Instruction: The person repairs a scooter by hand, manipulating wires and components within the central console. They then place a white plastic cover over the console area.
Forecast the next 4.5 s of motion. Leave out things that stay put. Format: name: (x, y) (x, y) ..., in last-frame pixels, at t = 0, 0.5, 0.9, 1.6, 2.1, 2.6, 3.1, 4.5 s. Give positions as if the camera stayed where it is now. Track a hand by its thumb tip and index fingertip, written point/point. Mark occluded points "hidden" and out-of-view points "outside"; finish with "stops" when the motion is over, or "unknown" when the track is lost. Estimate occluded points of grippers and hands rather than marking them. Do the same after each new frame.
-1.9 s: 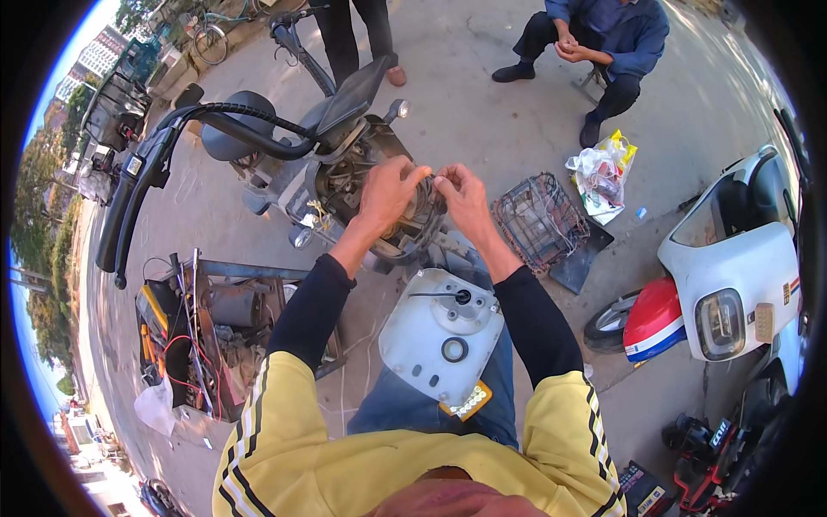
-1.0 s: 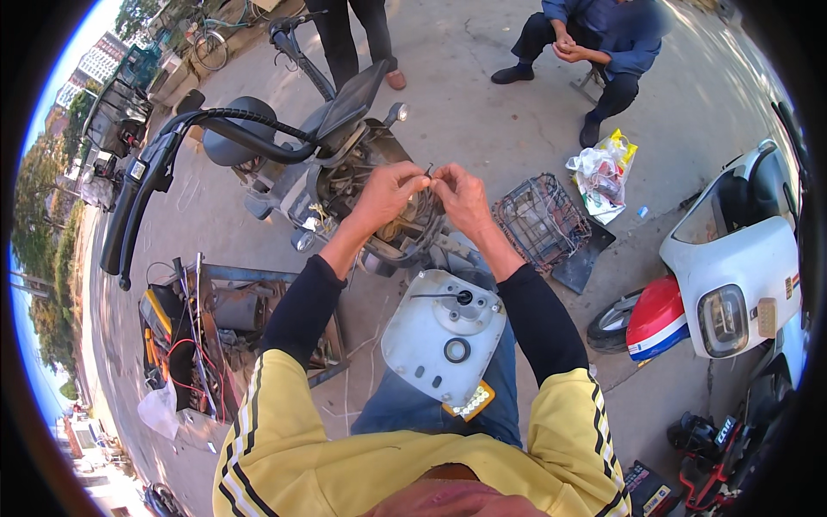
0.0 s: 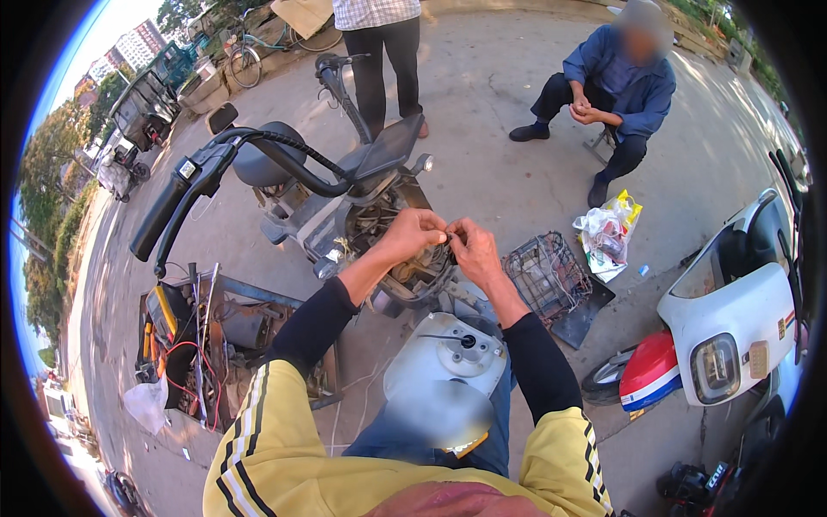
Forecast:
left hand: (444, 236)/(443, 232) (436, 237)/(437, 233) (438, 239)/(439, 233) (436, 227)/(437, 227) (433, 222)/(434, 213) (430, 236)/(437, 229) (440, 229)/(436, 236) (441, 235)/(440, 230)

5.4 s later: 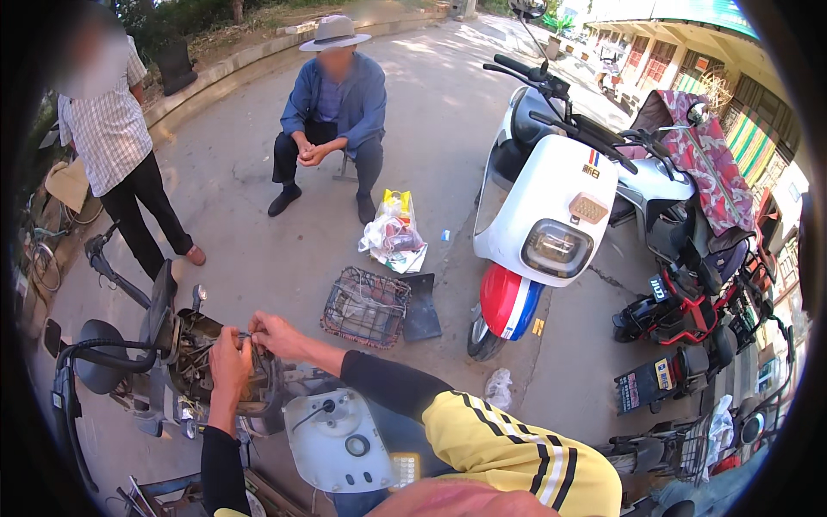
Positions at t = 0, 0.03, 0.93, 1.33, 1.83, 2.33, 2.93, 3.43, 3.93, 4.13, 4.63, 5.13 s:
scooter wire bundle: (246, 339) (247, 338) (259, 334) (264, 338) (261, 337) (264, 337) (266, 337) (267, 339) (268, 331) (266, 332) (273, 332) (276, 332)
left hand: (245, 341)/(237, 335) (246, 340)/(240, 336) (257, 336)/(258, 334) (256, 339)/(258, 334) (255, 340)/(258, 337) (262, 336)/(261, 338) (261, 341)/(259, 334) (263, 343)/(262, 336) (262, 336)/(257, 333) (264, 341)/(261, 336) (268, 344)/(264, 335) (271, 346)/(265, 338)
right hand: (253, 346)/(252, 341) (254, 342)/(253, 337) (264, 333)/(262, 328) (265, 331)/(263, 328) (265, 332)/(262, 329) (266, 332)/(264, 329) (270, 332)/(267, 328) (270, 337)/(266, 329) (269, 330)/(266, 325) stops

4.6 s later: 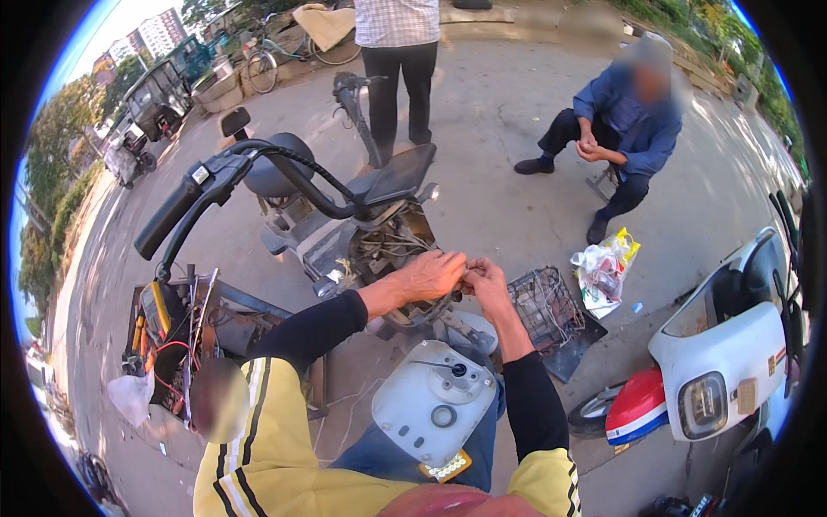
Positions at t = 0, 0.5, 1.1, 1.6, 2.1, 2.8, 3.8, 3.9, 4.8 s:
black electrical tape roll: (443, 415) (443, 415) (443, 415) (443, 415) (443, 415) (443, 415) (443, 415) (443, 415) (452, 399)
scooter wire bundle: (463, 274) (464, 276) (464, 279) (452, 270) (450, 270) (448, 276) stops
left hand: (449, 280)/(452, 270) (450, 283)/(451, 273) (452, 284)/(451, 274) (446, 270)/(442, 267) (442, 266)/(453, 253) (437, 276)/(438, 274) (416, 297)/(418, 291) (414, 325)/(418, 318) (417, 420)/(419, 402)
right hand: (462, 269)/(463, 265) (462, 271)/(462, 267) (461, 271)/(460, 269) (456, 269)/(457, 265) (452, 271)/(453, 265) (441, 281)/(448, 273) (495, 316)/(494, 305) (498, 360)/(494, 353) (449, 419)/(454, 410)

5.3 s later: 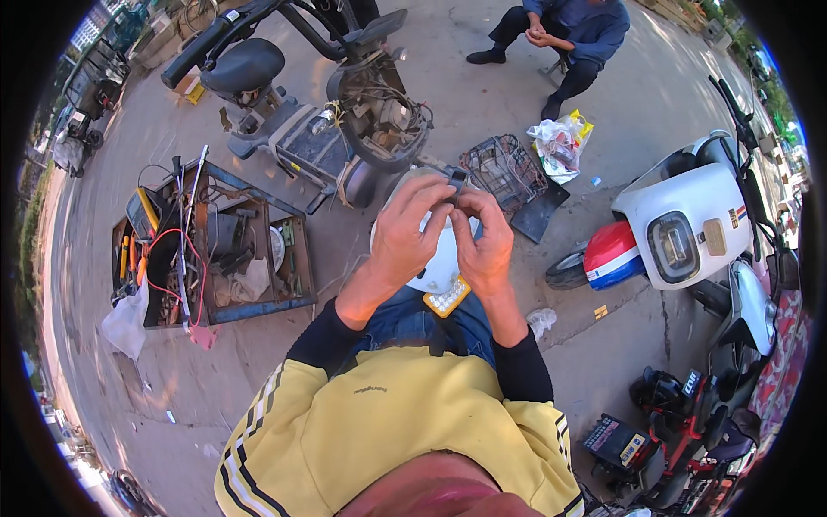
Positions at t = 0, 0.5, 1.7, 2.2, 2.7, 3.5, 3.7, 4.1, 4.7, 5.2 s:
black electrical tape roll: (456, 189) (461, 177) (448, 214) (454, 210) (461, 205) (471, 194) (469, 192) (469, 196) (466, 198) (458, 209)
left hand: (444, 207)/(448, 187) (446, 197)/(454, 183) (440, 219)/(438, 209) (445, 216)/(442, 209) (454, 215)/(452, 197) (459, 207)/(457, 191) (456, 201)/(455, 185) (447, 195)/(449, 188) (451, 203)/(450, 191) (440, 213)/(439, 204)
right hand: (454, 211)/(462, 201) (458, 206)/(466, 193) (453, 232)/(453, 221) (455, 230)/(456, 219) (463, 224)/(469, 216) (466, 215)/(474, 207) (465, 216)/(474, 205) (466, 218)/(472, 205) (466, 220)/(474, 210) (484, 221)/(481, 205)

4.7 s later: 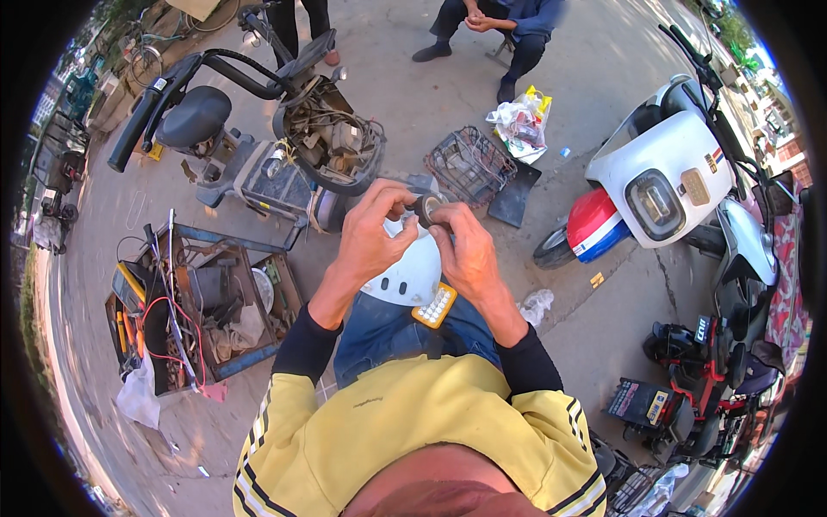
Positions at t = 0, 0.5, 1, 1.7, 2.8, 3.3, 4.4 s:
black electrical tape roll: (428, 209) (423, 221) (399, 248) (411, 249) (409, 244) (404, 246) (401, 245)
left hand: (414, 218)/(410, 207) (407, 228)/(404, 220) (389, 246)/(385, 243) (399, 248)/(394, 246) (398, 239)/(393, 235) (393, 241)/(388, 239) (386, 240)/(382, 237)
right hand: (433, 231)/(438, 220) (452, 227)/(446, 211) (584, 217)/(518, 184) (573, 208)/(506, 183) (559, 44)/(505, 44) outside/(328, 25) (175, 473)/(166, 425)

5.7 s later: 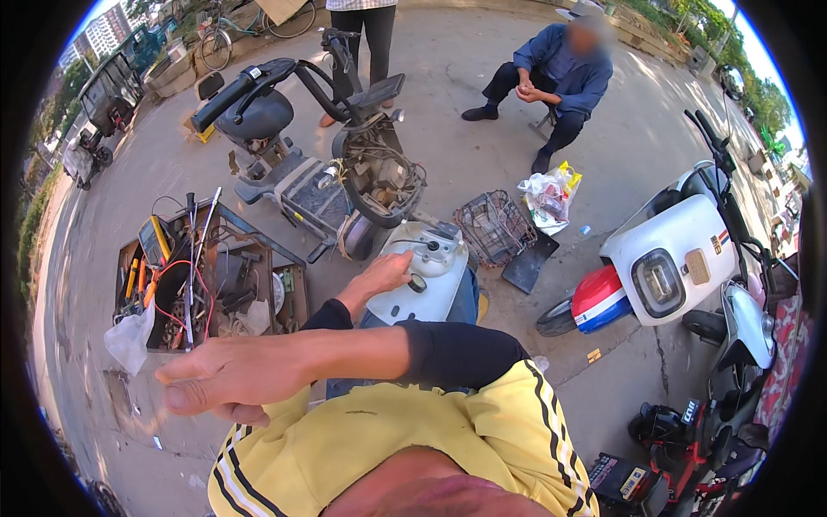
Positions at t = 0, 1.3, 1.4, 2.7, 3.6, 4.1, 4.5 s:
black electrical tape roll: (416, 282) (417, 281) (418, 281) (423, 259) (448, 176) (455, 159) (450, 168)
left hand: (402, 274)/(401, 264) (407, 270)/(411, 258) (407, 270)/(411, 258) (396, 262)/(394, 253) (413, 247)/(408, 237) (408, 252)/(403, 251) (426, 260)/(379, 190)
right hand: (164, 402)/(196, 415) (427, 286)/(430, 274) (424, 288)/(428, 277) (418, 265)/(426, 261) (447, 201)/(452, 183) (444, 184)/(448, 169) (447, 196)/(449, 185)

